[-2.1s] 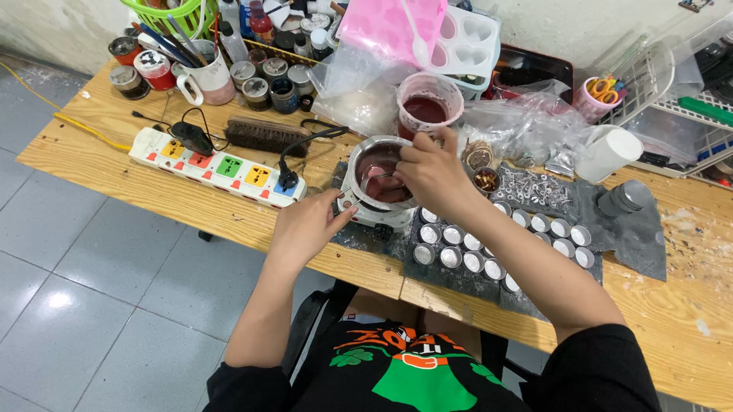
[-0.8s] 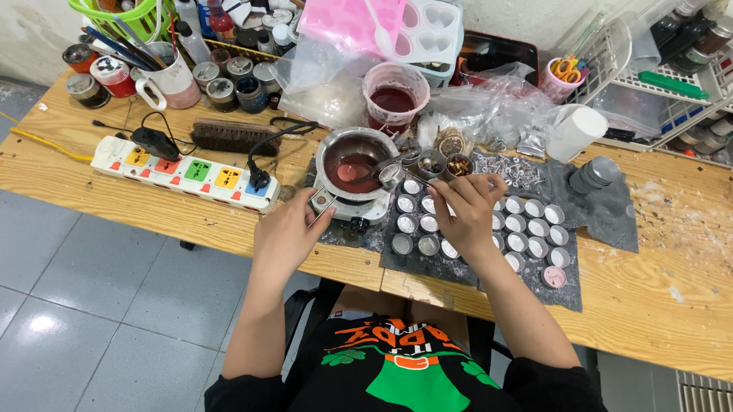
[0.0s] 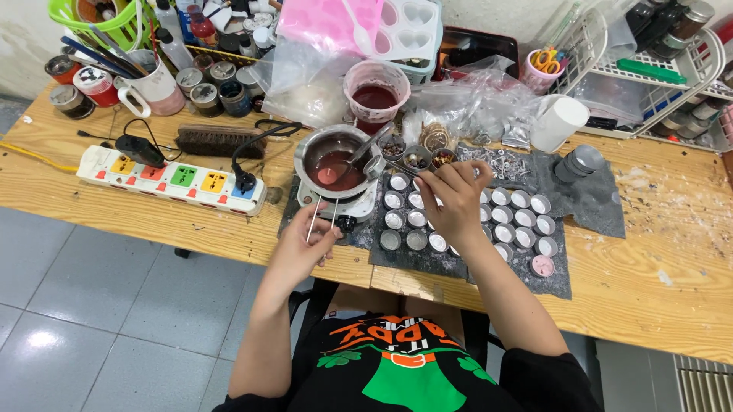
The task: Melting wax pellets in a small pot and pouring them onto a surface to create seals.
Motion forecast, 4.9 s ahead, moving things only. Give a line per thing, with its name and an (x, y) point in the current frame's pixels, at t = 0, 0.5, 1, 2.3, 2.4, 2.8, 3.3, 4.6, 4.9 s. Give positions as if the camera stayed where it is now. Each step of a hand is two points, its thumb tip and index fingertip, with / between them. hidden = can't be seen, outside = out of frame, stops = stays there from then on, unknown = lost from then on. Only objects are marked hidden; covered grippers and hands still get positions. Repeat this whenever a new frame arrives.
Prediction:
metal spoon: (362, 150) (362, 150) (362, 150) (362, 150) (362, 150) (362, 150) (334, 158) (317, 158) (302, 150)
metal tweezers: (404, 171) (413, 160) (557, 192) (525, 216) (504, 216) (451, 204) (454, 219) stops
empty aluminium tealight cup: (374, 167) (373, 155) (587, 161) stops
left hand: (335, 235)/(327, 207) (390, 206)/(400, 209) (410, 180)/(422, 180) (400, 216)/(408, 214) (383, 226)/(390, 217) (312, 230)/(310, 208) (263, 202)/(272, 193) (249, 195)/(264, 203) (249, 195)/(265, 201)
right hand: (418, 179)/(420, 176) (419, 166)/(423, 164) (554, 198)/(561, 199) (519, 222)/(526, 214) (488, 215)/(492, 209) (452, 211)/(457, 197) (368, 152)/(363, 148) (365, 147)/(365, 151) (362, 155)/(362, 154)

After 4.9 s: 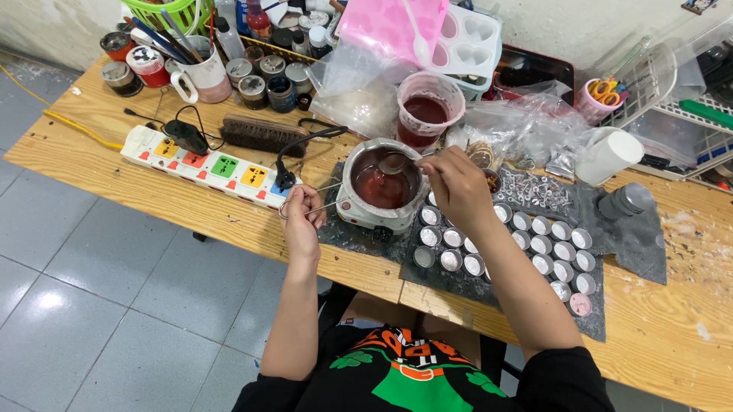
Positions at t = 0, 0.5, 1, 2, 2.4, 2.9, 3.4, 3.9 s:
metal spoon: (409, 164) (413, 169) (411, 177) (405, 169) (399, 169) (415, 159) (407, 180) (403, 187)
right hand: (424, 165)/(423, 164) (431, 168)/(430, 168) (430, 176)/(431, 173) (425, 172)/(425, 170) (414, 174)/(414, 172) (442, 158)/(437, 159) (431, 166)/(424, 172) (452, 173)/(435, 179)

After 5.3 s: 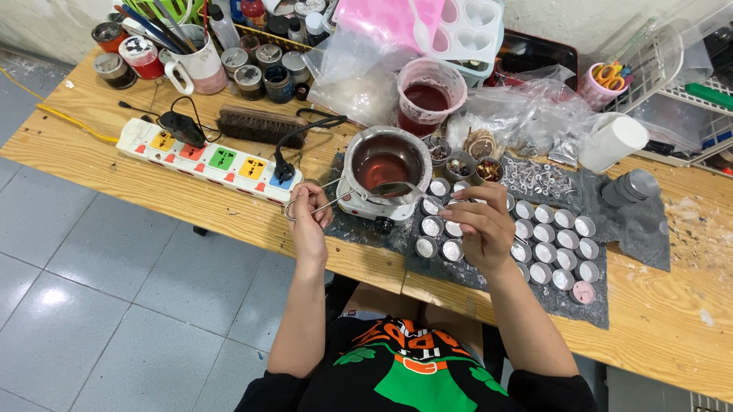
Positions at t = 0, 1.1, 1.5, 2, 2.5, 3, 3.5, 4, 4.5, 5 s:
metal spoon: (415, 192) (422, 168) stops
metal tweezers: (518, 238) (493, 216) (498, 214) (409, 198) (413, 196) (602, 189) (568, 164) (617, 180) (652, 287) (652, 299)
right hand: (457, 228)/(449, 214) (502, 232)/(510, 223) (496, 220)/(502, 215) (424, 209)/(422, 197) (428, 204)/(427, 198) (610, 195)/(615, 199) (586, 182)/(585, 179) (614, 191)/(623, 179) (647, 280)/(658, 272) (639, 295)/(651, 286)

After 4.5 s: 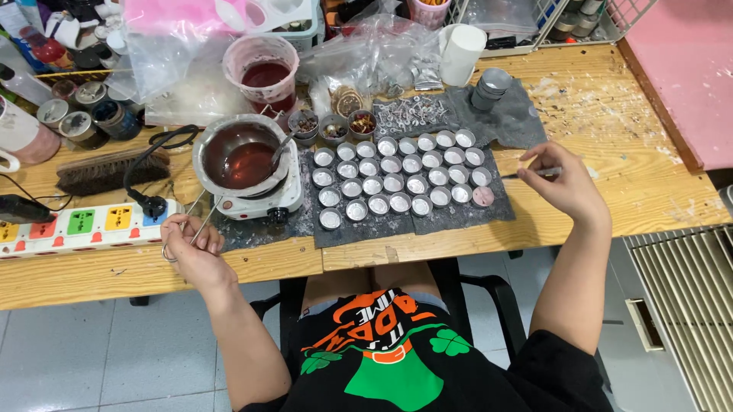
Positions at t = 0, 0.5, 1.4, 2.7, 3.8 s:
metal tweezers: (529, 174) (534, 184) (269, 158) (407, 171) (470, 149)
tealight cup with pink wax: (483, 197) (484, 195) (233, 158) (231, 171) (231, 171)
right hand: (521, 170)/(527, 159) (523, 186)/(528, 174) (262, 155)/(253, 150) (392, 178)/(395, 174) (483, 147)/(493, 145)

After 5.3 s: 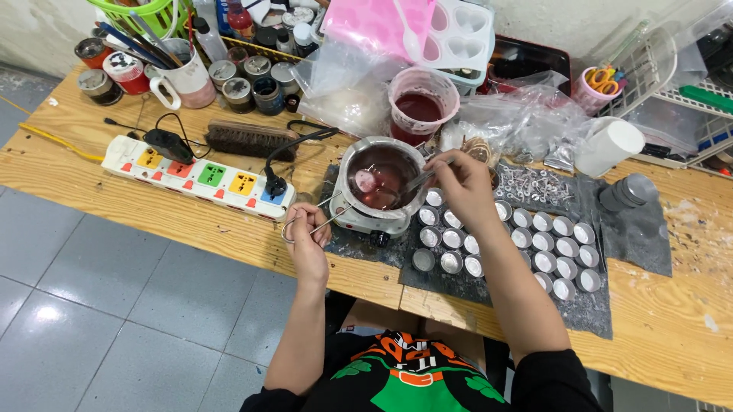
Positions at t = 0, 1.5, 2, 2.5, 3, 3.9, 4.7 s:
metal spoon: (412, 184) (403, 185) (403, 182) (399, 174) (401, 173) (404, 184) (409, 179)
left hand: (300, 210)/(314, 214) (299, 210)/(313, 215) (298, 213)/(312, 215) (300, 216)/(295, 200) (344, 221)/(312, 186) (346, 222)/(328, 203) (352, 218)/(331, 199)
right hand: (436, 163)/(429, 167) (425, 190)/(421, 185) (426, 186)/(423, 181) (422, 188)/(419, 182) (423, 191)/(419, 184) (429, 191)/(424, 187) (432, 184)/(430, 183)

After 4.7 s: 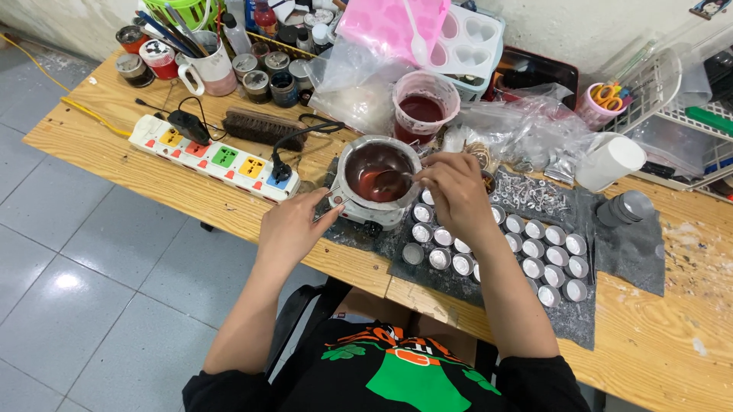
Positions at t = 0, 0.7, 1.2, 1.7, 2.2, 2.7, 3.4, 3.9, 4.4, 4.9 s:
metal spoon: (400, 177) (400, 170) (397, 172) (400, 170) (397, 175) (410, 158) (410, 167) (396, 179) (401, 176) (411, 160)
left hand: (341, 209)/(324, 190) (345, 212)/(326, 199) (348, 214)/(328, 201) (347, 215)/(330, 206) (346, 215)/(329, 202) (345, 216)/(329, 201) (345, 216)/(330, 204) (343, 214)/(327, 198) stops
right hand: (419, 182)/(416, 181) (420, 182)/(416, 178) (412, 188)/(409, 180) (417, 180)/(415, 176) (419, 184)/(410, 176) (438, 168)/(433, 164) (452, 160)/(439, 160) (412, 194)/(409, 186) (417, 189)/(413, 183) (430, 177)/(427, 171)

